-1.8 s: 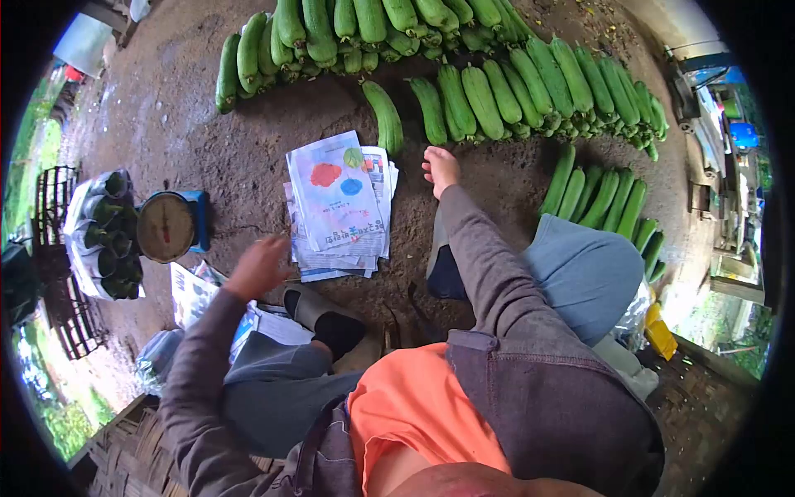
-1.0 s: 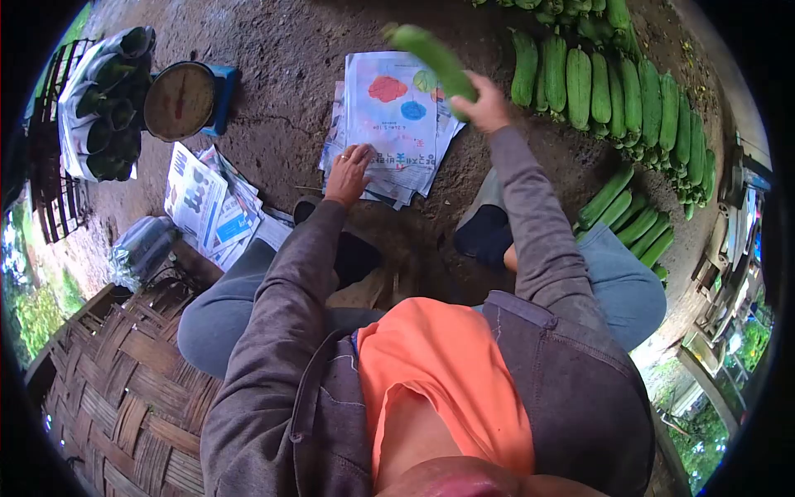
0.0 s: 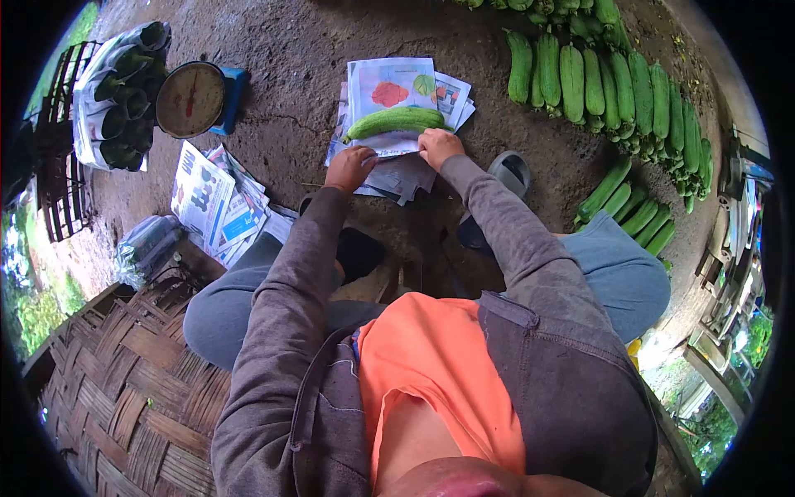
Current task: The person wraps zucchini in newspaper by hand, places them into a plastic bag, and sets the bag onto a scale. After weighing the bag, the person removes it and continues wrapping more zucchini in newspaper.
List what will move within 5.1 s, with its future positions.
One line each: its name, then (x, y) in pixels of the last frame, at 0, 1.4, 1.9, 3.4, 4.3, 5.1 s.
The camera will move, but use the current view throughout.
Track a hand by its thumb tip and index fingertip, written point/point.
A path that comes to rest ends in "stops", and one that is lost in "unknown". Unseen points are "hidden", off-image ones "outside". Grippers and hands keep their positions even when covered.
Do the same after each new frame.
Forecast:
green zucchini: (395, 121) (382, 87) (341, 71) (115, 108) (87, 124) hidden
newspaper sheet with red and blue picture: (391, 102) (389, 85) (351, 75) (138, 90) (99, 109) (101, 81)
clear plastic bag of wrapped zucchini: (119, 98) (119, 98) (119, 98) (112, 103) (105, 122) (109, 113)
left hand: (375, 161)/(373, 155) (369, 112)/(381, 118) (343, 64)/(344, 59) (74, 141)/(72, 142) (58, 152)/(58, 148) (68, 144)/(68, 141)
right hand: (420, 152)/(423, 148) (386, 109)/(389, 88) (365, 67)/(377, 47) (117, 134)/(112, 103) (90, 147)/(70, 124) (97, 109)/(88, 73)

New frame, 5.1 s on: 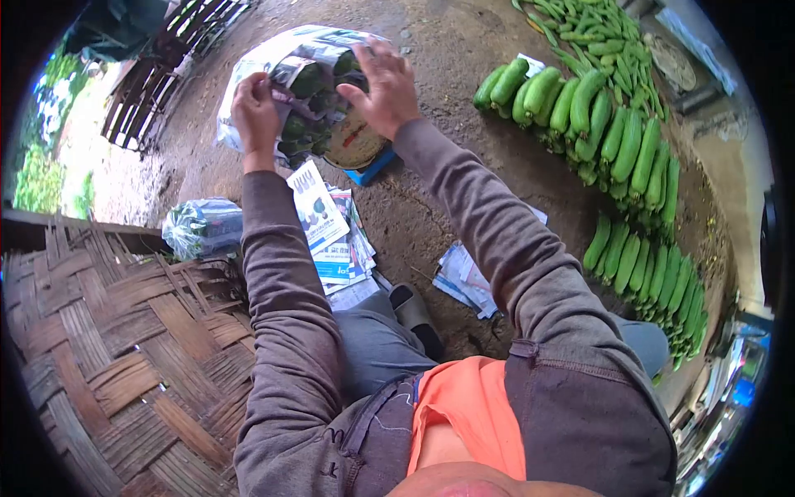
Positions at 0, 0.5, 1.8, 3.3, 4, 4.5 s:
clear plastic bag of wrapped zucchini: (302, 89) (305, 92) (408, 177) (504, 265) (514, 269) (511, 275)
left hand: (265, 80)/(264, 75) (264, 90)/(259, 86) (416, 168)/(410, 162) (489, 238)/(491, 240) (517, 222)/(510, 233) (496, 269)/(474, 272)
right hand: (341, 88)/(359, 44) (451, 175)/(458, 163) (442, 214)/(426, 208) (568, 242)/(552, 248) (564, 249)/(571, 251) (576, 283)/(573, 290)

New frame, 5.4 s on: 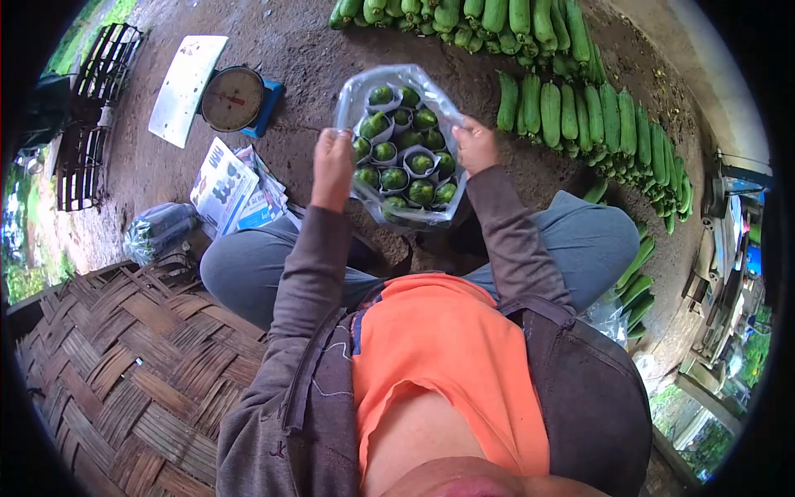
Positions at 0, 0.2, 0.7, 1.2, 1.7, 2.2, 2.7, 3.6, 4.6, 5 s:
clear plastic bag of wrapped zucchini: (400, 147) (394, 154) (394, 142) (401, 128) (407, 133) (409, 137) (407, 137) (438, 136) (428, 150) (424, 149)
left hand: (347, 132)/(351, 137) (336, 138)/(340, 140) (345, 128)/(349, 130) (363, 109)/(369, 107) (395, 113)/(395, 116) (389, 111)/(386, 111) (390, 110)/(388, 111) (391, 131)/(396, 135) (340, 129)/(347, 133) (329, 141)/(345, 136)
right hand: (452, 131)/(445, 121) (444, 135)/(438, 124) (447, 119)/(440, 107) (462, 112)/(453, 101) (461, 113)/(456, 102) (415, 161)/(411, 151) (413, 162)/(409, 151) (485, 127)/(488, 130) (524, 127)/(515, 127) (519, 131)/(511, 131)

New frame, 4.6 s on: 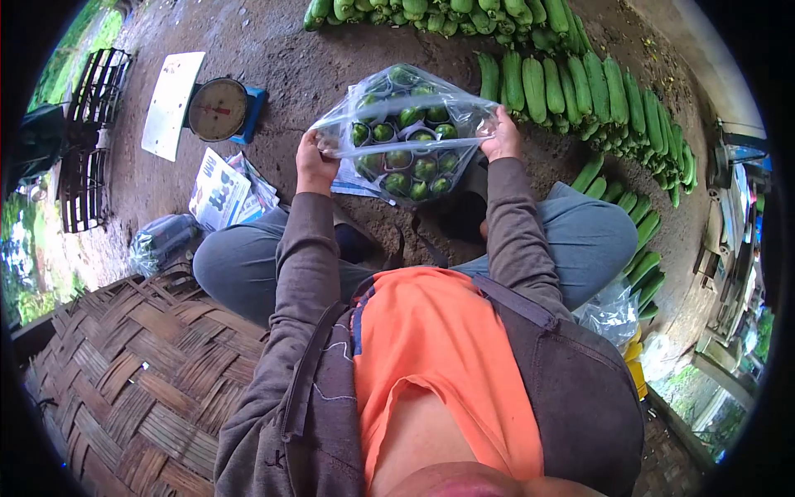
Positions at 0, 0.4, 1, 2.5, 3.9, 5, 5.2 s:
left hand: (313, 126)/(320, 129) (308, 140)/(323, 133) (324, 99)/(341, 110) (336, 94)/(357, 106) (404, 102)/(399, 93) (411, 96)/(414, 85) (402, 90)/(412, 87)
right hand: (501, 103)/(492, 104) (500, 109)/(491, 109) (505, 75)/(498, 71) (446, 111)/(463, 78) (405, 95)/(412, 73) (421, 108)/(416, 101) (421, 97)/(412, 79)

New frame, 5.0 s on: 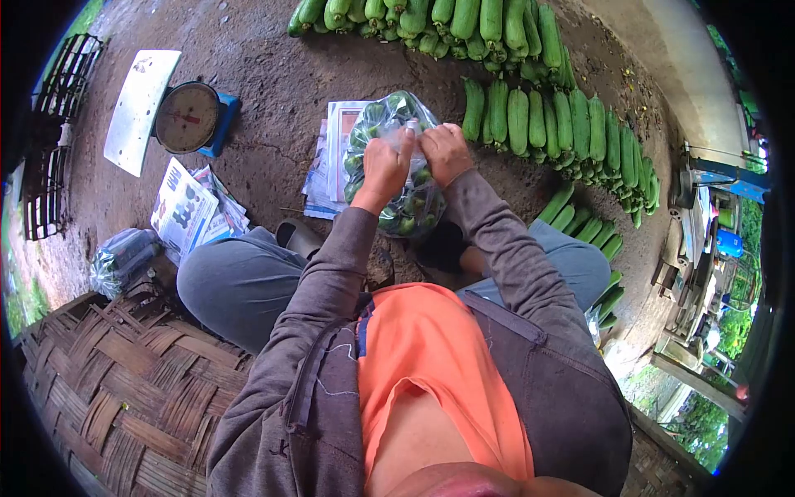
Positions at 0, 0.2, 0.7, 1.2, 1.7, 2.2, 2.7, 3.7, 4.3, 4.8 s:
clear plastic bag of wrapped zucchini: (395, 164) (399, 165) (394, 166) (405, 165) (406, 165) (403, 161) (405, 163) (420, 150) (416, 168) (411, 166)
left hand: (414, 136)/(416, 122) (405, 128)/(412, 124) (394, 123)/(401, 137) (417, 154)/(417, 147) (403, 137)/(401, 133) (396, 161)/(385, 171) (401, 168)/(393, 178) (473, 177)/(459, 183) (453, 194)/(438, 200) (384, 151)/(382, 147)
right hand: (420, 148)/(415, 139) (423, 138)/(413, 115) (406, 156)/(414, 127) (431, 156)/(423, 147) (408, 118)/(407, 145) (400, 117)/(415, 117) (426, 99)/(421, 104) (485, 90)/(480, 96) (471, 108)/(474, 108) (491, 92)/(487, 102)

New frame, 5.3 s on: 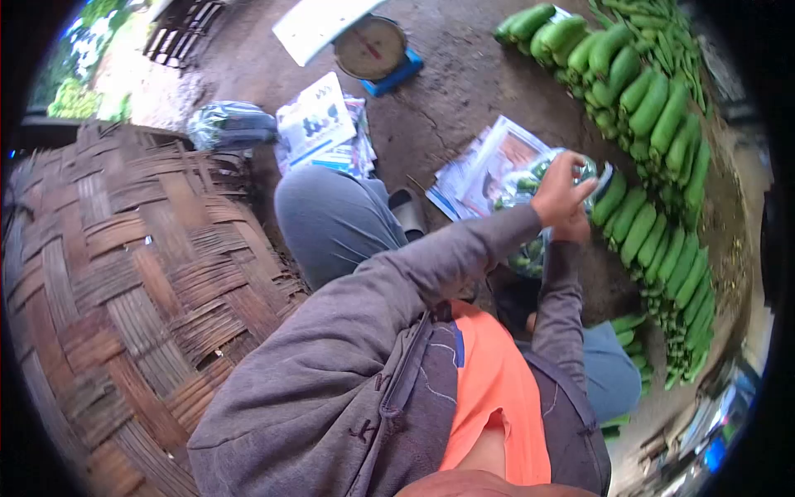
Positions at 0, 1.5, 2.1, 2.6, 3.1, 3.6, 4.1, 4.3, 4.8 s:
clear plastic bag of wrapped zucchini: (540, 209) (551, 216) (555, 215) (553, 216) (556, 214) (559, 221) (554, 221) (557, 214) (542, 204)
left hand: (591, 179)/(578, 176) (575, 198)/(572, 210) (566, 214)/(562, 199) (563, 190)/(568, 185) (555, 193)/(557, 190) (554, 209)/(566, 197) (543, 226)/(545, 225) (541, 228)/(545, 222) (561, 211)/(553, 196)
right hand: (553, 197)/(563, 190) (569, 220)/(562, 238) (566, 205)/(569, 191) (565, 198)/(570, 192) (569, 191)/(558, 175) (565, 201)/(564, 196) (568, 202)/(566, 197) (569, 191)/(565, 182) (590, 199)/(576, 195)

